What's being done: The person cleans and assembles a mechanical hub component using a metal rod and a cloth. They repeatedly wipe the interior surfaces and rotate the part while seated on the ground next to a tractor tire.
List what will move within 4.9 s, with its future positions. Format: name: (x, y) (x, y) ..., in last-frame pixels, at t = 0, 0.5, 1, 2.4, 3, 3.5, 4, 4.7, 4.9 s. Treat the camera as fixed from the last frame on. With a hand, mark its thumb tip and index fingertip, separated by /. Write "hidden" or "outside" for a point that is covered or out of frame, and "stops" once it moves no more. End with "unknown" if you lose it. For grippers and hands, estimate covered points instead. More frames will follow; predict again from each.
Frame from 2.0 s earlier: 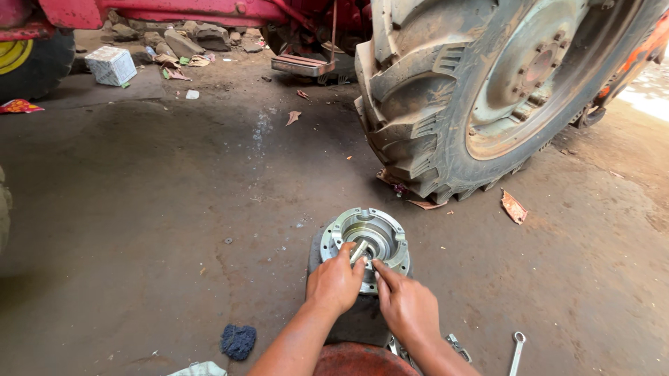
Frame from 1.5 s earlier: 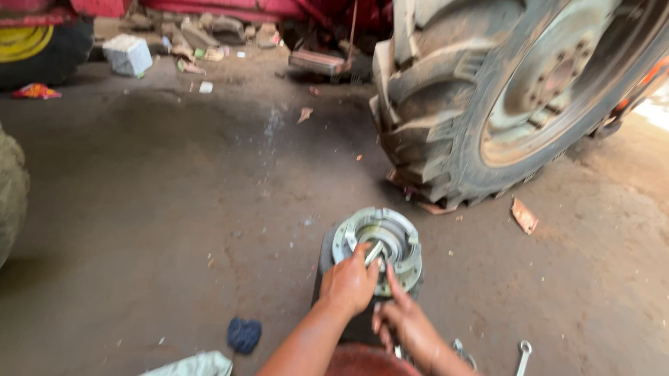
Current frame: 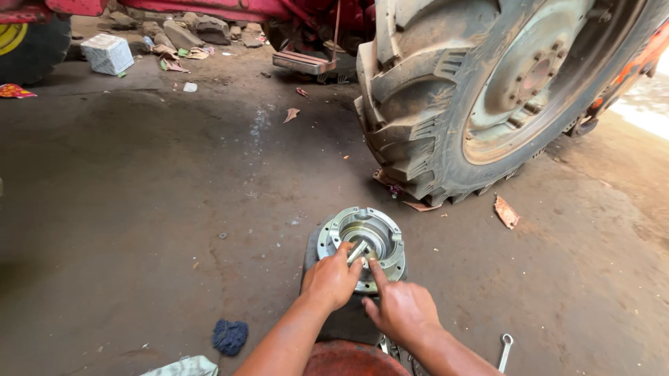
right hand: (363, 304)/(373, 257) (359, 304)/(374, 259) (358, 298)/(375, 253) (355, 310)/(372, 252) (358, 315)/(373, 256) (359, 320)/(375, 262) (361, 306)/(376, 249) stops

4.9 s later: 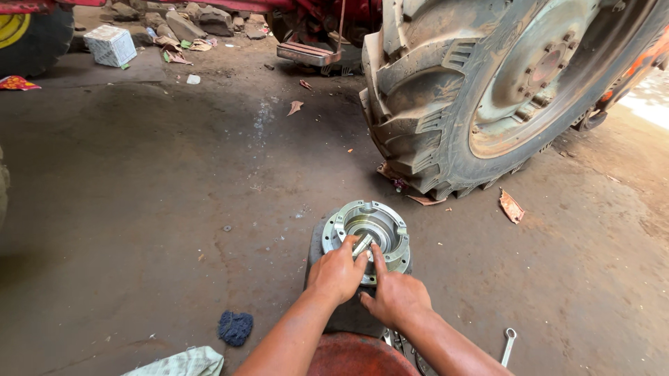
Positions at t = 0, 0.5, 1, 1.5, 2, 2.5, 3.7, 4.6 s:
round silver metal hub housing: (366, 242) (369, 246) (366, 243) (368, 245) (368, 243) (369, 246) (367, 244) (368, 228)
short shiny metal rod: (362, 245) (366, 250) (362, 247) (365, 249) (364, 248) (366, 251) (363, 248) (359, 231)
left hand: (366, 255)/(355, 240) (368, 257)/(357, 241) (368, 256)/(358, 241) (368, 256)/(356, 238) (368, 257)/(358, 241) (367, 258)/(356, 241) (366, 257)/(356, 238) (367, 237)/(352, 219)
right hand: (366, 305)/(382, 245) (366, 304)/(380, 242) (366, 306)/(382, 245) (364, 306)/(379, 242) (367, 306)/(383, 245) (371, 307)/(382, 245) (369, 308)/(381, 245) (364, 286)/(374, 229)

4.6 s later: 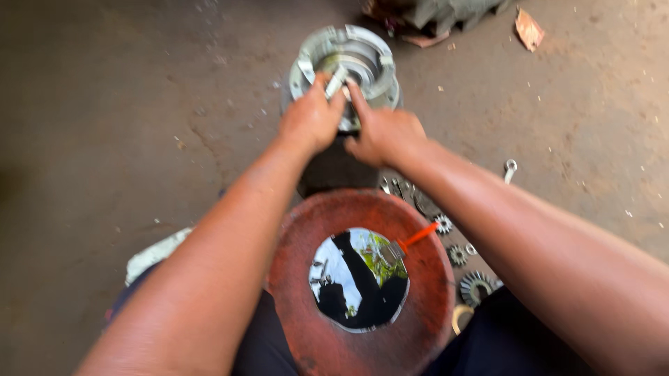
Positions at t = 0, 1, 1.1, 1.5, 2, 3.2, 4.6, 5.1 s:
round silver metal hub housing: (345, 75) (339, 77) (339, 73) (337, 77) (334, 77) (338, 74) (344, 94) (341, 90)
short shiny metal rod: (336, 82) (335, 75) (335, 72) (334, 76) (331, 80) (332, 81) (339, 101) (337, 99)
left hand: (345, 87)/(326, 69) (340, 88)/(322, 73) (341, 85)/(323, 69) (340, 85)/(321, 68) (338, 85)/(321, 70) (340, 92)/(327, 81) (342, 106)/(328, 93) (341, 108)/(328, 93)
right hand: (349, 145)/(353, 76) (356, 107)/(351, 93) (353, 117)/(354, 90) (344, 135)/(349, 84) (345, 156)/(352, 86) (359, 153)/(354, 87) (363, 163)/(360, 105) (355, 156)/(357, 99)

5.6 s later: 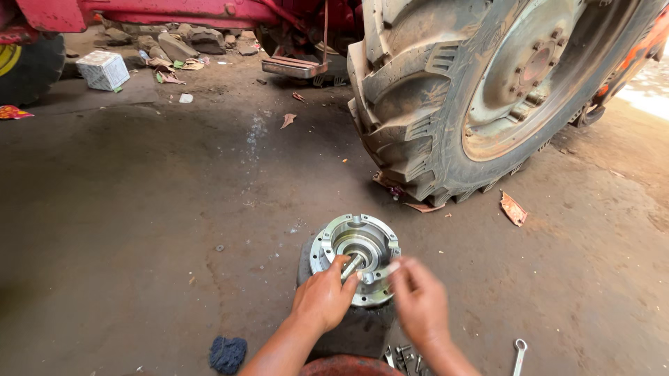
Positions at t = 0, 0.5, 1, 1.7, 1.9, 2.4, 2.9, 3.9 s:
short shiny metal rod: (350, 267) (332, 258) (343, 268) (325, 262) (300, 254) (347, 261) (348, 263) (352, 266)
small grey piece of emery cloth: (388, 269) (401, 247) (411, 247) (400, 275) (378, 290) (371, 283) hidden hidden
left hand: (357, 276)/(345, 260) (350, 264)/(310, 242) (367, 285)/(315, 248) (335, 268)/(316, 251) (316, 251)/(299, 252) (356, 265)/(339, 246) (357, 268)/(336, 238) (359, 270)/(339, 242)
right hand: (397, 270)/(394, 263) (409, 251)/(399, 253) (419, 249)/(410, 250) (406, 280)/(400, 281) (388, 289)/(383, 285) (374, 302)/(370, 270) (369, 323)/(373, 264) (370, 319)/(371, 266)

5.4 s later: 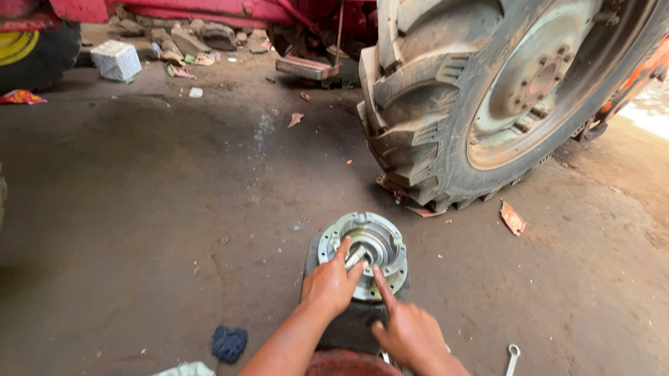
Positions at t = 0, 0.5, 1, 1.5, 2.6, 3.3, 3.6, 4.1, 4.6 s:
small grey piece of emery cloth: hidden hidden (374, 268) (372, 259) (380, 269) (373, 250) (374, 270) (377, 269) (379, 272)
right hand: (372, 320)/(375, 257) (372, 314)/(377, 258) (377, 270)/(375, 268) (375, 258)/(379, 259) (379, 286)/(381, 261) (379, 247)/(384, 243) (379, 269)/(382, 263) (381, 276)/(381, 264) (386, 293)/(387, 261)

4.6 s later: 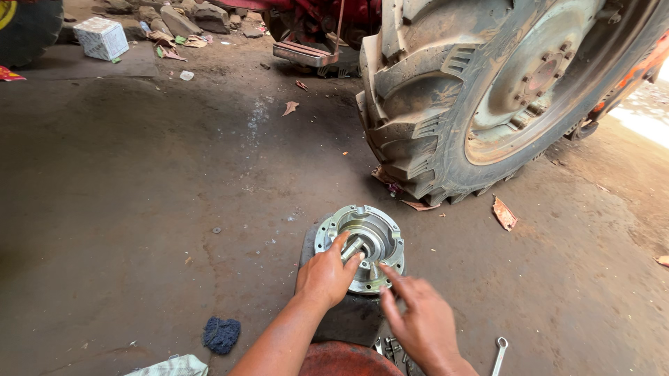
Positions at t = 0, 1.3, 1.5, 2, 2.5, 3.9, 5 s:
right hand: (381, 292)/(383, 259) (362, 320)/(378, 260) (359, 327)/(379, 263) (357, 314)/(376, 256) (360, 319)/(374, 260) (376, 290)/(370, 266) (362, 314)/(375, 254)

